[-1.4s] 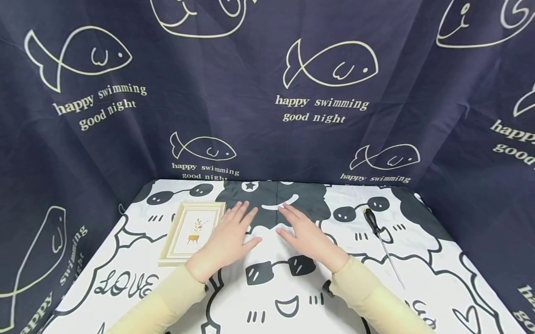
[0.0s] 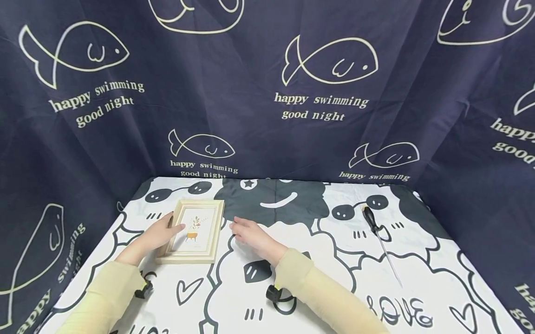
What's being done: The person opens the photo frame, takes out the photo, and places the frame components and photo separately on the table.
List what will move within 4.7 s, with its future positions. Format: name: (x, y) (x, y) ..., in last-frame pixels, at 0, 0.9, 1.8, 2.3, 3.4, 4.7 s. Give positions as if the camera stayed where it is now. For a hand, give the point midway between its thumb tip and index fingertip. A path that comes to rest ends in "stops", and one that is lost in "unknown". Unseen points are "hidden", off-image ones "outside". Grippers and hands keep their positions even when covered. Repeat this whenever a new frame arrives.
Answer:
cream wooden photo frame: (191, 230) (192, 230) (192, 230) (194, 231) (208, 226) (226, 220)
left hand: (182, 220) (174, 226) (174, 227) (175, 228) (189, 223) (210, 220)
right hand: (237, 223) (221, 232) (220, 231) (223, 234) (230, 228) (246, 218)

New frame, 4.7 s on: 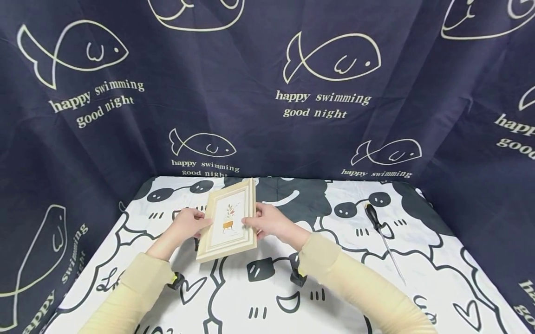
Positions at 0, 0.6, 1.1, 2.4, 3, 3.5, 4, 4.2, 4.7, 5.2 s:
cream wooden photo frame: (228, 219) (239, 220) (248, 218) (276, 221) (282, 222) (284, 223) (282, 224) (279, 225) (275, 223) (273, 222)
left hand: (212, 220) (223, 218) (234, 219) (268, 226) (270, 221) (273, 172) (286, 179) (286, 177) (286, 174) (285, 172)
right hand: (249, 218) (256, 215) (264, 209) (287, 210) (292, 210) (293, 211) (288, 210) (286, 208) (282, 204) (282, 202)

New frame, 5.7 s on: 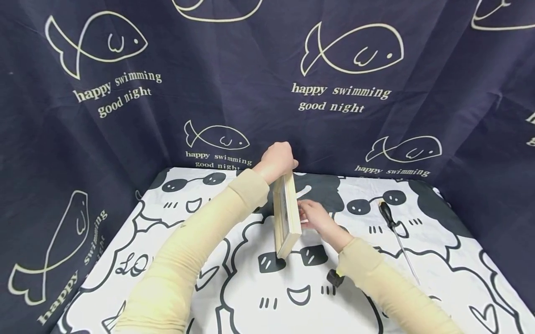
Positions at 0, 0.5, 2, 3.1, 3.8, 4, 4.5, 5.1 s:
cream wooden photo frame: (287, 214) (290, 213) (297, 209) (299, 215) (294, 226) (294, 229) (291, 234) (291, 235)
left hand: (297, 162) (301, 161) (289, 164) (283, 178) (278, 193) (278, 196) (277, 201) (278, 203)
right hand: (302, 205) (286, 219) (313, 215) (326, 218) (323, 228) (322, 230) (321, 234) (322, 236)

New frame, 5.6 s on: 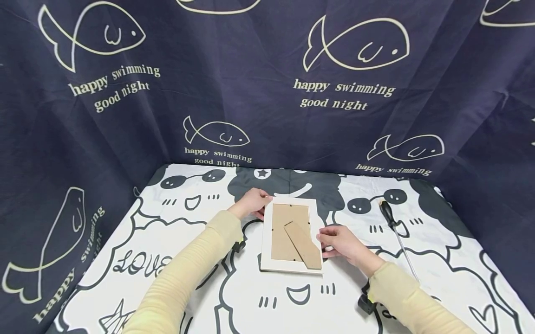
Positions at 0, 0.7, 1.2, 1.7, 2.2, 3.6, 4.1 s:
left hand: (277, 200) (273, 204) (274, 205) (269, 206) (268, 225) (273, 264) (274, 259)
right hand: (322, 236) (321, 235) (322, 236) (325, 227) (319, 205) (314, 204) (314, 204)

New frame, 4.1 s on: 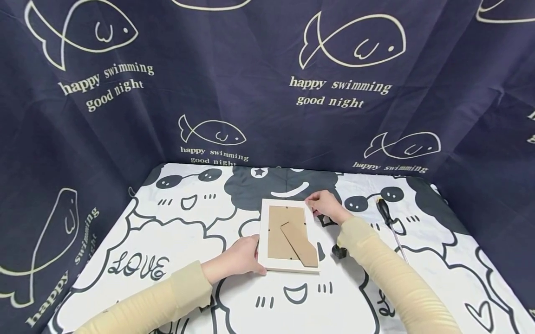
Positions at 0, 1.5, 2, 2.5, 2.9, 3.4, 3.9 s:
left hand: (271, 259) (265, 245) (261, 238) (260, 236) (259, 234) (255, 234) (253, 228)
right hand: (311, 203) (322, 206) (325, 212) (327, 217) (328, 219) (330, 220) (333, 223)

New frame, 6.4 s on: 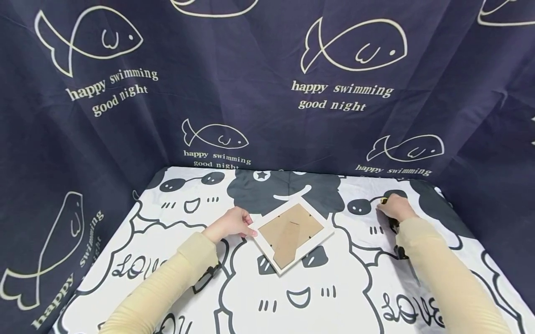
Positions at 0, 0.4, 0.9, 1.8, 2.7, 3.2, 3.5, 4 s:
black-handled screwdriver: (394, 226) (392, 213) (371, 202) (351, 203) (327, 208) stops

